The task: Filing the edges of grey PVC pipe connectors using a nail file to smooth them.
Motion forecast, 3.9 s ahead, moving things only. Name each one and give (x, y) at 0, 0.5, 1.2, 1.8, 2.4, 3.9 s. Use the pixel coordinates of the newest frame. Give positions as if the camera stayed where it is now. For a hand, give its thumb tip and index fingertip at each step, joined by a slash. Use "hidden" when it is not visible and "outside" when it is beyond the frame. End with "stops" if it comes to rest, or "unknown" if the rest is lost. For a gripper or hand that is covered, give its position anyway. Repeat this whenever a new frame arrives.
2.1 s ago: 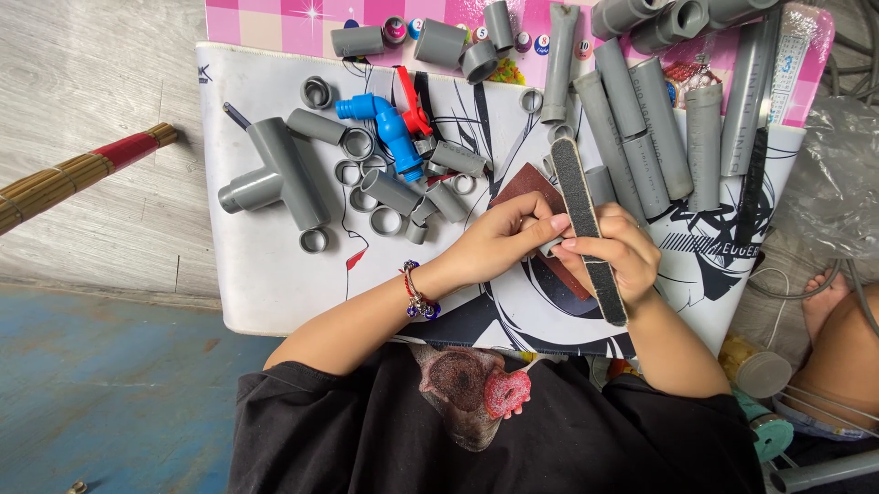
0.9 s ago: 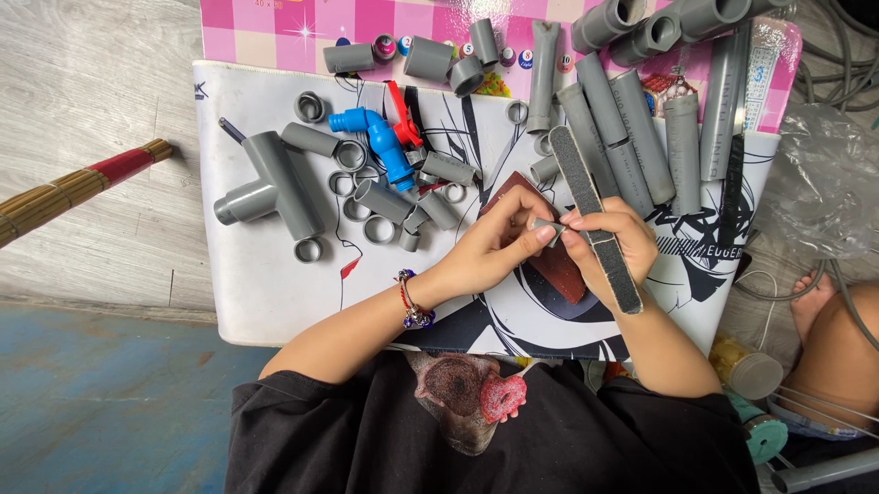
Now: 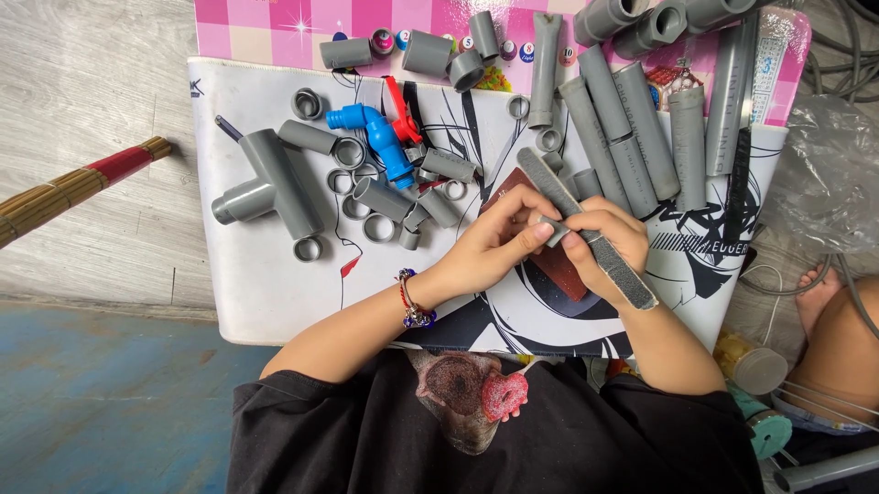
long black nail file: (586, 228) (598, 220) (594, 224) (587, 232) (586, 235) (605, 227)
short grey PVC pipe connector: (552, 231) (559, 225) (549, 226) (544, 227) (547, 234) (551, 212)
left hand: (547, 226)/(556, 216) (546, 233)/(552, 208) (537, 211)/(551, 204) (532, 205)/(542, 221) (541, 216)/(543, 226) (533, 213)/(545, 194)
right hand: (562, 228)/(564, 230) (581, 222)/(576, 220) (569, 226)/(568, 225) (571, 227)/(562, 236) (566, 229)/(564, 232) (588, 217)/(581, 224)

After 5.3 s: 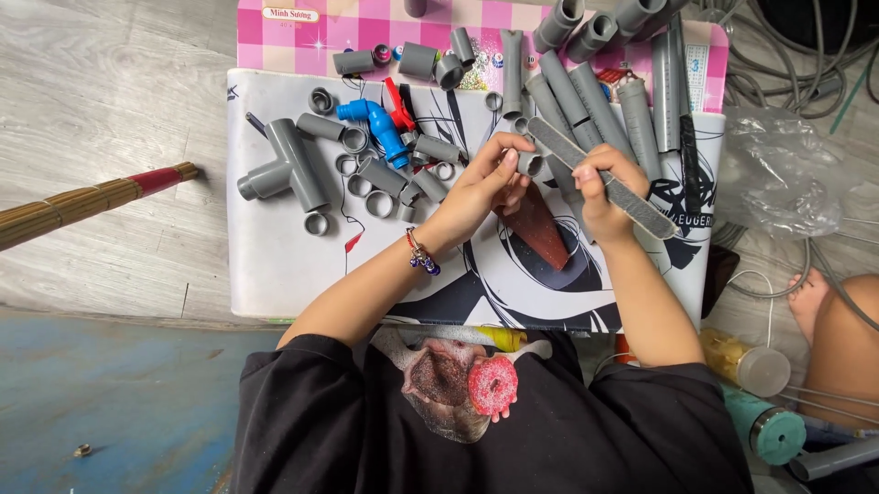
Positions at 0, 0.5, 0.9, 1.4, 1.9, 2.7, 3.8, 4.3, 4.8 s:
long black nail file: (600, 178) (611, 181) (612, 204) (601, 181) (630, 192) (665, 187) (674, 185) (621, 215) (618, 211)
short grey PVC pipe connector: (527, 163) (522, 198) (520, 224) (518, 203) (542, 232) (538, 227) (520, 211) (541, 232) (542, 231)
left hand: (510, 155)/(531, 151) (502, 182)/(525, 181) (503, 206)/(527, 212) (495, 180)/(530, 194) (532, 213)/(539, 225) (526, 203)/(537, 216) (504, 188)/(519, 204) (533, 217)/(536, 220) (533, 215)/(536, 218)
right hand: (584, 159)/(577, 177) (595, 178)/(593, 186) (604, 205)/(585, 208) (580, 185)/(589, 168) (650, 190)/(618, 201) (696, 192)/(664, 186) (681, 182)/(675, 173) (603, 225)/(598, 219) (608, 227)/(593, 215)

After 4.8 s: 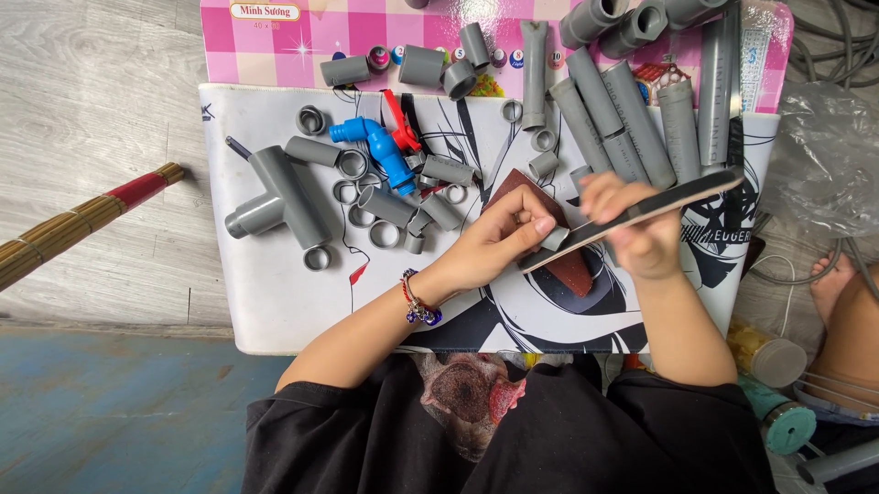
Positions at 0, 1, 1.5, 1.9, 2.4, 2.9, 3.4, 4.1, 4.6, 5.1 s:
long black nail file: (632, 218) (628, 213) (622, 214) (631, 201) (609, 207) (631, 199) (625, 207) (640, 205) (630, 211) (643, 191)
short grey PVC pipe connector: (554, 237) (556, 243) (551, 233) (557, 227) (556, 221) (553, 223) (549, 224) (542, 224) (552, 232) (555, 236)
left hand: (544, 221)/(547, 224) (556, 233)/(550, 230) (554, 227)/(548, 223) (556, 228)/(555, 213) (562, 233)/(560, 216) (558, 234)/(555, 214) (559, 235)/(558, 215) (549, 228)/(551, 207) (556, 237)/(561, 218) (555, 260)/(561, 216)
right hand: (622, 234)/(605, 221) (604, 226)/(598, 222) (597, 225)/(591, 218) (610, 212)/(610, 194) (584, 222)/(597, 202) (600, 213)/(616, 192) (576, 224)/(587, 205) (637, 204)/(628, 204) (628, 215)/(619, 209) (637, 191)/(645, 188)

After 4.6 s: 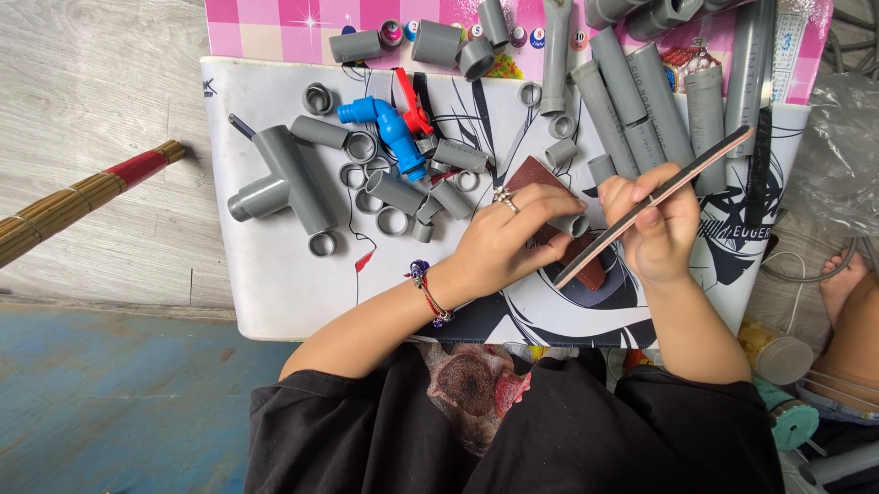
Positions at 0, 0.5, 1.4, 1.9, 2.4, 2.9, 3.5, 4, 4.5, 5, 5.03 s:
long black nail file: (652, 203) (667, 183) (619, 219) (648, 199) (740, 167) (685, 189) (676, 201) (705, 174) (646, 230) stops
short grey PVC pipe connector: (570, 224) (573, 228) (567, 235) (569, 234) (576, 229) (556, 187) (580, 190) (578, 182) (569, 186) (564, 188) (562, 192)
left hand: (573, 229)/(581, 209) (571, 253)/(579, 207) (576, 253)/(578, 223) (573, 257)/(573, 224) (575, 243)/(573, 216) (554, 204)/(567, 182) (569, 199)/(580, 176) (579, 194)/(564, 158) (586, 201)/(564, 149) (589, 204)/(556, 136) (590, 205)/(559, 138)
right hand: (650, 207)/(639, 200) (662, 182)/(668, 179) (594, 218)/(605, 212) (636, 195)/(644, 175) (763, 152)/(735, 161) (698, 170)/(684, 174) (691, 190)/(677, 184) (728, 176)/(716, 156) (621, 250)/(616, 233) (621, 237)/(615, 226) (619, 236)/(613, 227)

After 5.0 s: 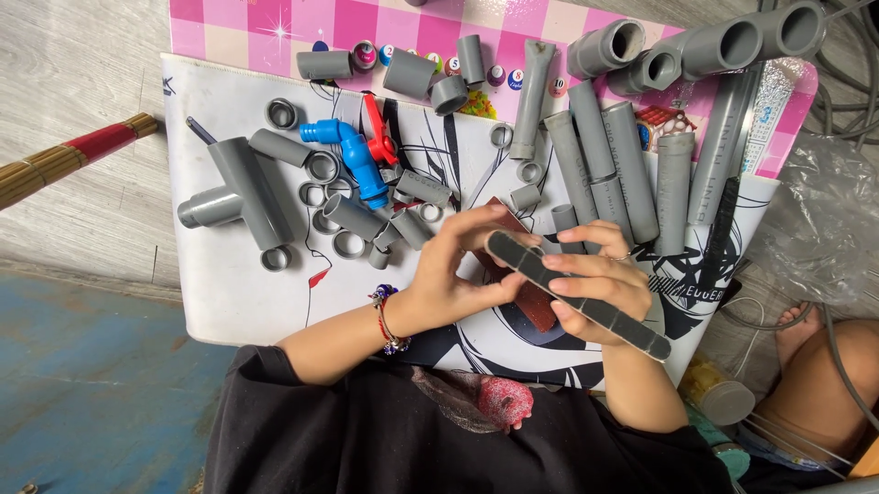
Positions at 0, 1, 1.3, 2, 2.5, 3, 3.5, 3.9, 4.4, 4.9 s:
long black nail file: (578, 295) (670, 268) (601, 310) (602, 303) (592, 308) (592, 298) (658, 295) (556, 289) (541, 296) (591, 270)
short grey PVC pipe connector: (503, 255) (521, 261) (517, 253) (520, 254) (517, 245) (523, 250) (513, 231) (514, 239) (506, 239) (538, 275)
left hand: (530, 271)/(505, 203) (522, 271)/(514, 248) (518, 265)/(505, 219) (523, 272)/(498, 219) (519, 261)/(504, 231) (522, 268)/(498, 236) (501, 237)/(486, 212) (502, 232)/(501, 219) (496, 229)/(491, 222) (520, 263)/(523, 245)
right hand: (557, 300)/(555, 288) (684, 273)/(657, 253) (570, 313)/(580, 303) (577, 307)/(571, 288) (574, 337)/(555, 289) (576, 322)/(557, 274) (675, 322)/(658, 274) (524, 316)/(519, 284) (516, 316)/(511, 290) (569, 297)/(563, 256)

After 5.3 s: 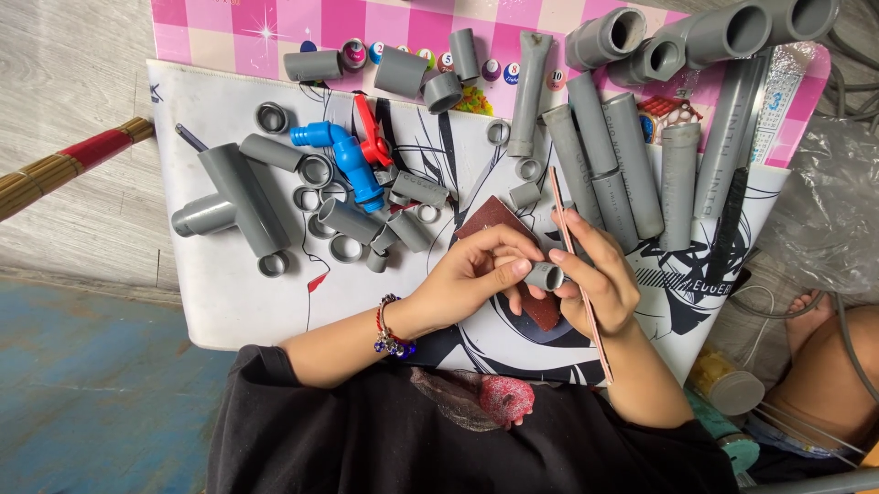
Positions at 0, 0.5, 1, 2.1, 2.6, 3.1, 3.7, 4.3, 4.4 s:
long black nail file: (582, 274) (587, 275) (584, 278) (564, 301) (569, 309) (573, 311) (569, 302) stops
short grey PVC pipe connector: (544, 276) (545, 276) (537, 274) (528, 269) (518, 256) (510, 249) (516, 259) (518, 263) (534, 280)
left hand: (521, 267)/(533, 257) (532, 277)/(542, 260) (539, 296)/(538, 262) (533, 287)/(522, 258) (525, 274)/(515, 246) (518, 261)/(505, 238) (518, 268)/(507, 255) (519, 272)/(508, 259) (539, 288)/(528, 278)
right hand: (557, 296)/(551, 253) (564, 287)/(552, 251) (560, 284)/(547, 256) (545, 308)/(562, 292) (552, 315)/(553, 262) (565, 316)/(617, 314) (562, 303)/(617, 279) (557, 300)/(608, 278) (555, 298)/(603, 279)

